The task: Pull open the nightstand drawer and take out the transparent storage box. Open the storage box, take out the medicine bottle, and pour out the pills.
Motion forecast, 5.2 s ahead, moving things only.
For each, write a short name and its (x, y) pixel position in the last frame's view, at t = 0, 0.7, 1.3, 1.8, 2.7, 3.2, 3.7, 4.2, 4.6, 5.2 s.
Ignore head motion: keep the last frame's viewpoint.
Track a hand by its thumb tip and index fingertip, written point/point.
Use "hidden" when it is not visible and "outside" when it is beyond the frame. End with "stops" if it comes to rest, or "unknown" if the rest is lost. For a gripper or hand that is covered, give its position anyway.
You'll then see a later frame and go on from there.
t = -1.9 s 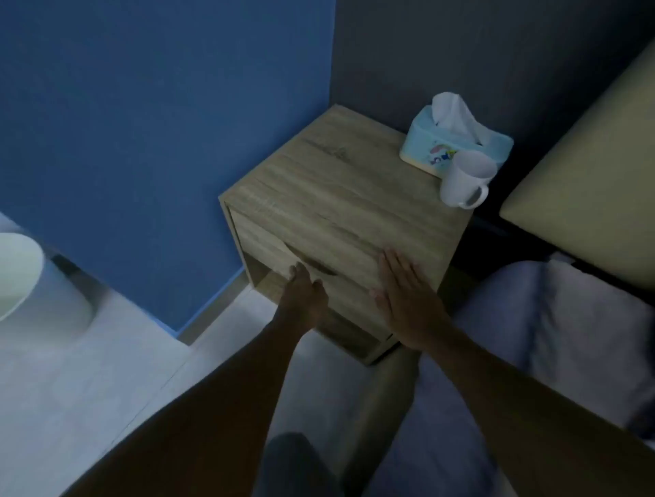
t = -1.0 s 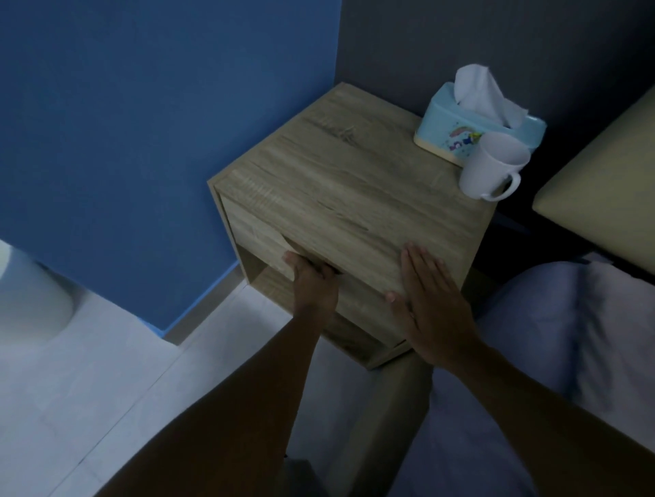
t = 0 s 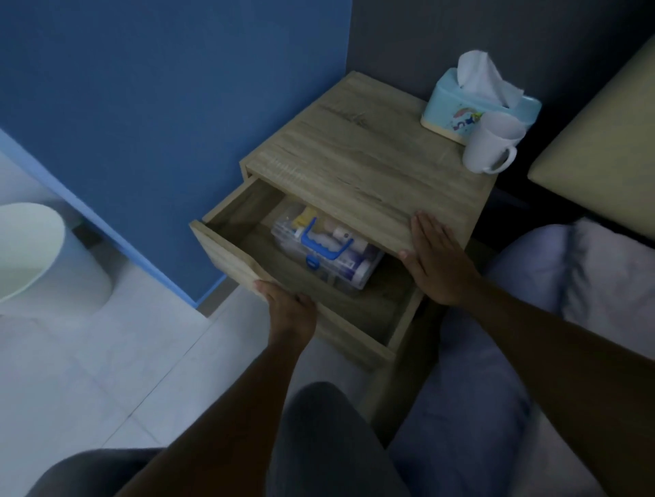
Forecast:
transparent storage box with blue handle: (327, 246) (327, 246) (322, 250) (314, 262) (309, 133) (320, 138) (315, 128) (310, 126) stops
left hand: (306, 286)/(259, 270) (294, 281)/(284, 234) (298, 230)/(289, 230) (289, 245)/(274, 230) (271, 78)/(246, 78) (284, 96)/(268, 95) (269, 98)/(251, 117) (297, 141)/(296, 147) (295, 139)/(291, 149) (278, 152)/(274, 144)
right hand: (404, 251)/(416, 221) (392, 269)/(390, 237) (356, 261)/(366, 252) (347, 278)/(362, 271) (352, 129)/(383, 143) (359, 133)/(382, 137) (351, 125)/(381, 101) (340, 137)/(352, 108) (340, 140)/(351, 112) (337, 139)/(349, 114)

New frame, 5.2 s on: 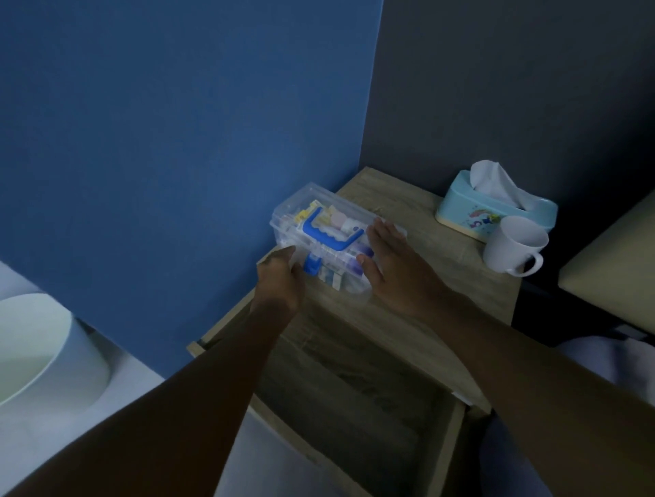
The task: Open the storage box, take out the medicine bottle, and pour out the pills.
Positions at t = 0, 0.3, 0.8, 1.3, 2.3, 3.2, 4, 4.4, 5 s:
small clear pill bottle: hidden hidden hidden hidden hidden (355, 229) (414, 261) (412, 281) (403, 301)
pink bottle cap: hidden hidden (338, 219) (338, 219) (337, 217) (356, 221) (436, 258) (432, 281) (418, 300)
left hand: (298, 262)/(293, 251) (293, 271)/(285, 236) (296, 265)/(297, 218) (300, 267)/(305, 221) (297, 265)/(303, 221) (326, 247)/(327, 230) (415, 259)/(437, 266) (415, 287)/(434, 288) (402, 301)/(418, 301)
right hand: (360, 255)/(370, 227) (354, 269)/(378, 222) (412, 174)/(406, 198) (444, 181)/(435, 189) (335, 219)/(335, 214) (361, 227)/(354, 207) (427, 267)/(425, 247) (417, 293)/(422, 261) (414, 301)/(412, 295)

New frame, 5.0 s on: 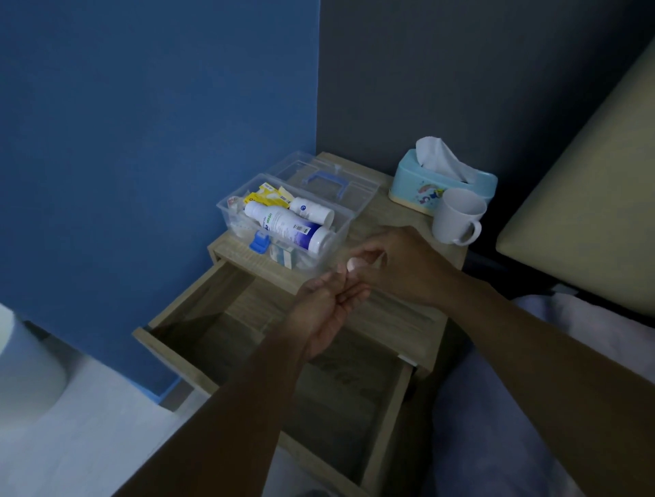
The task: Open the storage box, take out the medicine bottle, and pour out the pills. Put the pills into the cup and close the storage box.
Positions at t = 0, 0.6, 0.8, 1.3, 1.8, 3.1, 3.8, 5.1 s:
small clear pill bottle: (349, 273) (362, 276) (363, 280) (376, 290) (371, 291) stops
pink bottle cap: (355, 265) (409, 277) (405, 304) stops
white mug: (457, 216) (457, 216) (457, 216) (457, 216) (457, 216) (457, 215) (419, 230) (411, 252)
left hand: (343, 270)/(361, 269) (358, 281)/(366, 267) (364, 280)/(366, 265) (372, 293)/(366, 271) (348, 296)/(354, 275) (374, 286)/(371, 247) (348, 300)/(354, 263) (297, 287)/(306, 285)
right hand: (350, 266)/(351, 262) (402, 280)/(405, 280) (401, 311)/(410, 314) (376, 300)/(378, 272) (369, 298)/(374, 296) (472, 218)/(465, 228) (438, 245)/(432, 253) (416, 231)/(416, 207)

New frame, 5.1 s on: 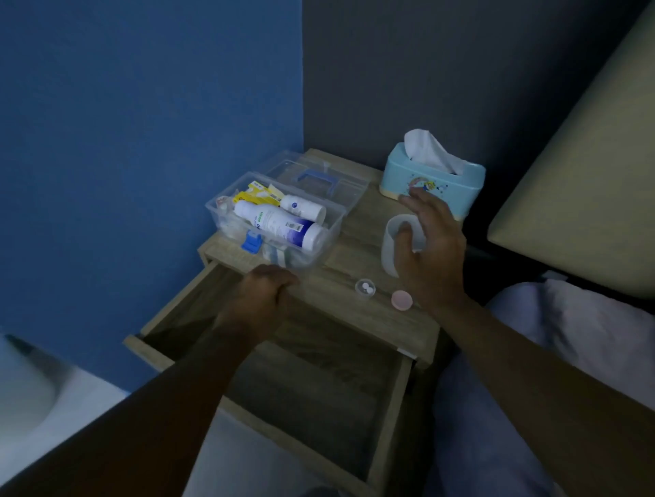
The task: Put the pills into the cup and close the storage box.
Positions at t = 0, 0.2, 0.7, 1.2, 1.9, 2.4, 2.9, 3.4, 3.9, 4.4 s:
transparent storage box with blue handle: (275, 220) (275, 220) (275, 221) (269, 222) (263, 215) (265, 214) (267, 213) stops
left hand: (291, 285)/(300, 283) (231, 256)/(245, 247) (228, 256)/(226, 207) (236, 258)/(222, 201) (256, 288)/(240, 238) (252, 260)/(258, 254) (245, 245)/(237, 233) (250, 231)/(240, 228) (260, 243)/(246, 229) (260, 238)/(254, 226)
right hand: (409, 223)/(408, 199) (358, 209)/(354, 181) (342, 190)/(338, 193) (353, 141)/(351, 142) (307, 244)/(307, 221) (289, 231)/(307, 202) (289, 231)/(303, 206) stops

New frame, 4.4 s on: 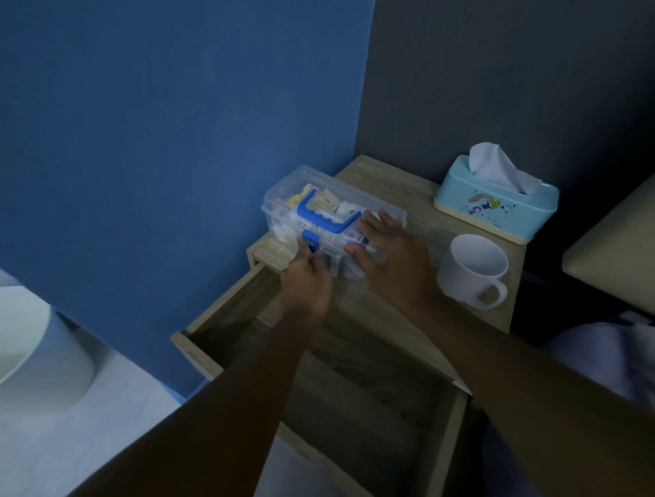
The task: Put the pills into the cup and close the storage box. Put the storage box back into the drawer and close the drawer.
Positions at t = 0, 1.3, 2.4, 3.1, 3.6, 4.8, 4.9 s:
transparent storage box with blue handle: (331, 221) (333, 233) (304, 353) (312, 362) (315, 362) (340, 328) (340, 328)
left hand: (316, 247)/(309, 233) (284, 192)/(277, 201) (267, 312)/(245, 319) (280, 324)/(268, 333) (275, 331)/(261, 345) (317, 414)/(326, 354) (326, 406)/(331, 346)
right hand: (352, 244)/(363, 221) (382, 238)/(388, 226) (334, 388)/(366, 361) (341, 395)/(369, 371) (354, 392)/(371, 366) (443, 398)/(454, 360) (440, 401)/(454, 363)

